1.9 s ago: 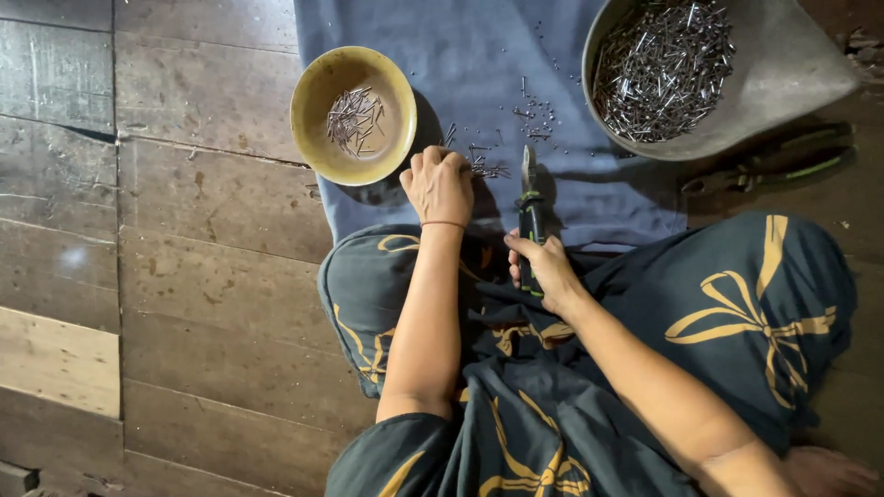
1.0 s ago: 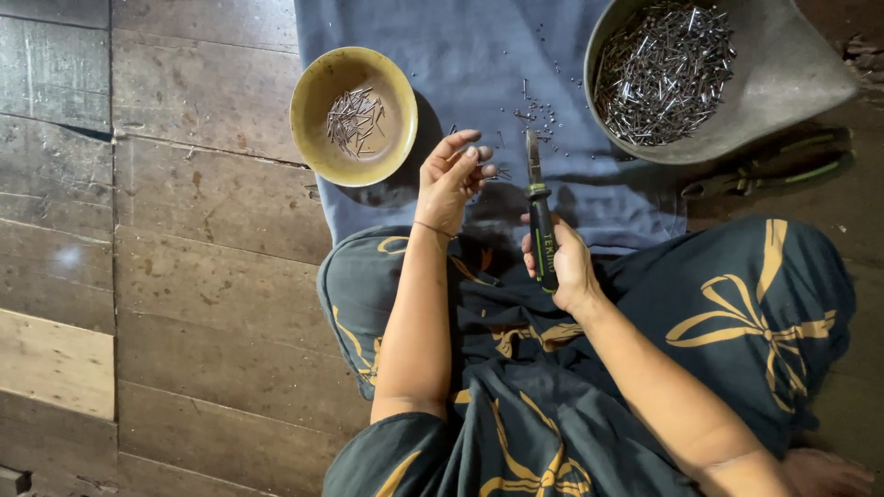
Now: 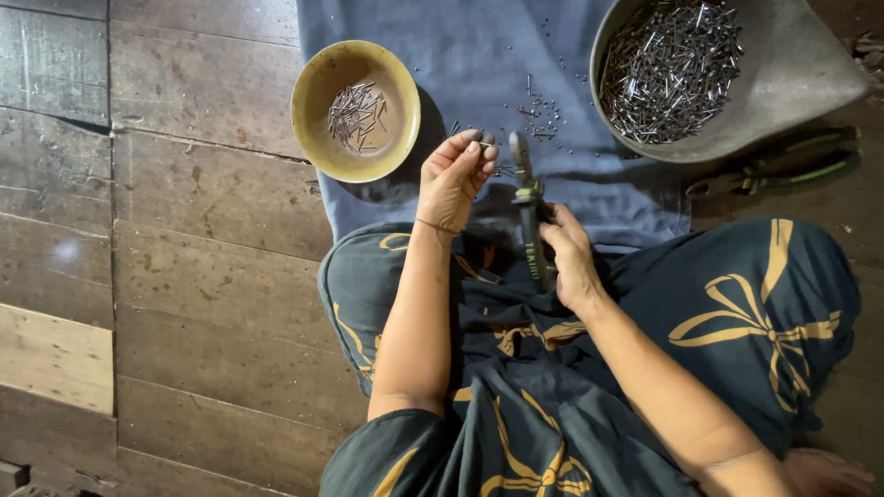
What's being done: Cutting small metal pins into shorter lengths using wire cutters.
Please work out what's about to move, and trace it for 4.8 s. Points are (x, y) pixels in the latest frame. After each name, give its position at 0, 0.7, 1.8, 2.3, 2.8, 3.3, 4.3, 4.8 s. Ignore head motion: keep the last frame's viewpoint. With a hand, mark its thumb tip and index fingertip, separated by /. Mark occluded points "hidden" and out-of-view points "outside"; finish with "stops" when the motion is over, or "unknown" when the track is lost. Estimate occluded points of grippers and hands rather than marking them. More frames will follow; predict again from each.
small metal pin: (483, 144) (501, 149) (517, 151) (522, 156) (527, 161) hidden hidden hidden
left hand: (476, 145)/(478, 135) (496, 155)/(497, 145) (516, 155)/(514, 147) (516, 155)/(515, 152) (524, 163)/(520, 163) (473, 137)/(470, 141) (483, 182)/(481, 173) (483, 149)/(482, 139)
right hand: (540, 223)/(529, 210) (537, 215)/(529, 214) (540, 219)/(518, 225) (561, 200)/(502, 208) (518, 224)/(500, 239) (514, 223)/(506, 239) (521, 227)/(520, 243) (548, 221)/(531, 220)

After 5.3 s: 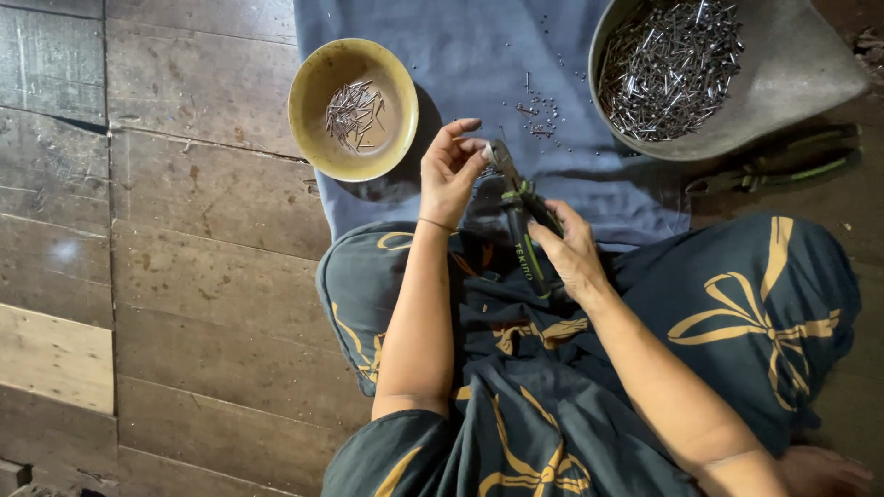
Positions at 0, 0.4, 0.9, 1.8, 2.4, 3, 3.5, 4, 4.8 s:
black and green wire cutters: (524, 208) (525, 205) (526, 203) (527, 224) (521, 223) (536, 210) (541, 201) (520, 210) (527, 204)
small metal pin: (488, 149) (497, 153) (509, 152) (520, 167) (510, 164) hidden hidden hidden hidden
small metal pin: hidden hidden hidden hidden hidden hidden (492, 144) (489, 140) (513, 151)
left hand: (492, 151)/(479, 121) (495, 156)/(488, 129) (510, 155)/(506, 148) (515, 170)/(518, 169) (503, 165)/(506, 163) (479, 168)/(469, 153) (493, 148)/(484, 142) (489, 142)/(476, 130) (513, 153)/(508, 144)
right hand: (529, 223)/(531, 208) (540, 202)/(515, 214) (558, 198)/(506, 211) (499, 241)/(494, 248) (495, 246)/(495, 255) (511, 229)/(511, 256) (549, 209)/(523, 213) (526, 225)/(526, 218) (552, 199)/(505, 230)

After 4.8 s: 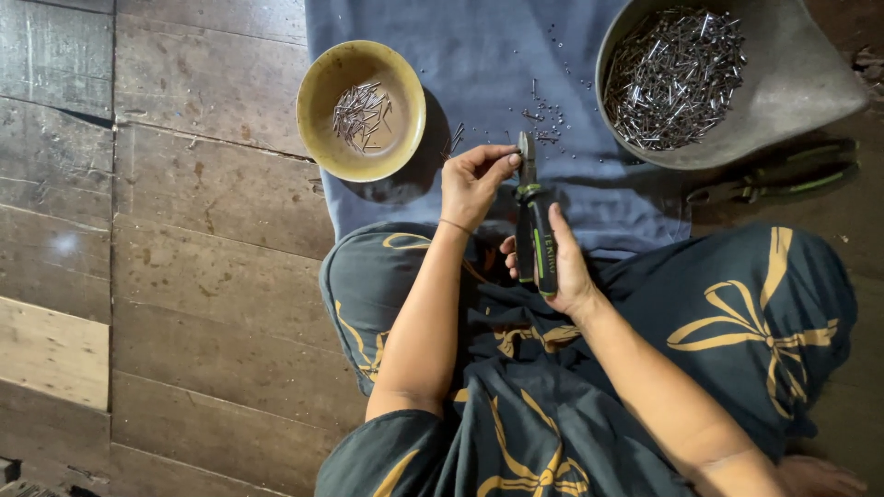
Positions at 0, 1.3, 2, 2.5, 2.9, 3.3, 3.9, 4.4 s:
small metal pin: hidden hidden hidden (478, 145) (489, 146) (497, 150) (501, 157) (514, 153)
left hand: (519, 156)/(514, 148) (430, 130)/(430, 132) (482, 163)/(479, 162) (476, 149)/(478, 143) (484, 149)/(488, 141) (497, 153)/(502, 145) (500, 165)/(506, 144) (510, 154)/(510, 150)
right hand: (557, 203)/(509, 232) (515, 232)/(513, 244) (518, 228)/(520, 232) (525, 226)/(528, 229) (557, 225)/(539, 213) (538, 229)/(534, 214) (555, 200)/(517, 224) (567, 202)/(505, 215)

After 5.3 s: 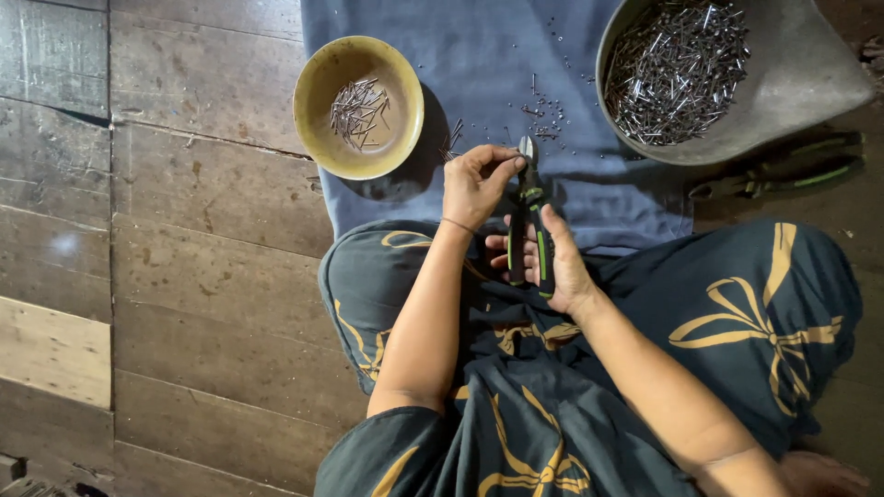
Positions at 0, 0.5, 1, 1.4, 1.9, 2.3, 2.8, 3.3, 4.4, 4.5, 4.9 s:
small metal pin: hidden hidden hidden hidden hidden (463, 146) (487, 143) (501, 150) (519, 154) (522, 157) (517, 151)
left hand: (521, 160)/(517, 155) (522, 170)/(520, 168) (521, 175)/(518, 173) (422, 123)/(399, 114) (463, 175)/(460, 169) (461, 153)/(461, 146) (485, 145)/(472, 129) (504, 151)/(491, 134) (517, 157)/(515, 152) stops
right hand: (548, 207)/(502, 218) (507, 233)/(498, 245) (501, 242)/(496, 251) (503, 237)/(498, 245) (510, 231)/(507, 242) (513, 229)/(515, 247) (525, 225)/(525, 207) (532, 220)/(521, 222) (539, 211)/(500, 216) (539, 211)/(502, 215) (532, 219)/(508, 228)

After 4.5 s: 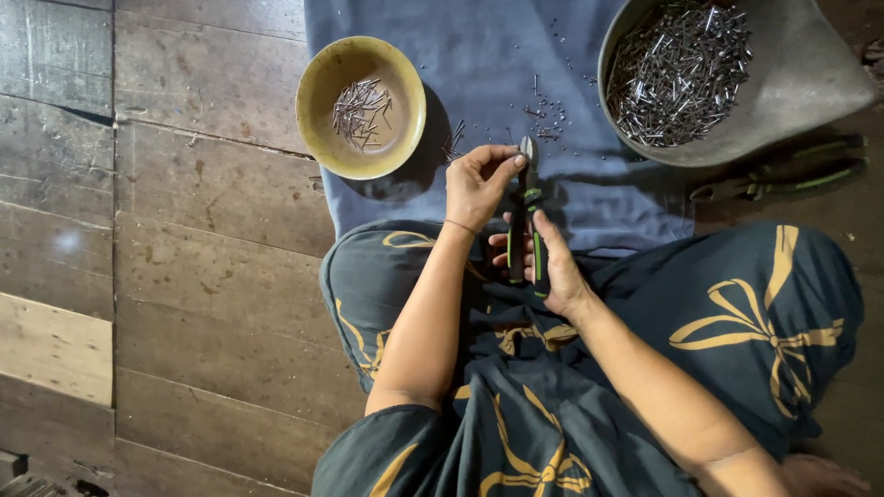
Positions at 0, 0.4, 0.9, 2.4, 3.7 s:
left hand: (521, 158)/(518, 153) (517, 154)/(514, 149) (519, 157)/(515, 153) (471, 156)/(471, 148) (495, 147)/(495, 141)
right hand: (541, 212)/(504, 215) (534, 219)/(510, 229) (557, 201)/(499, 212) (519, 228)/(515, 234) (542, 217)/(525, 212)

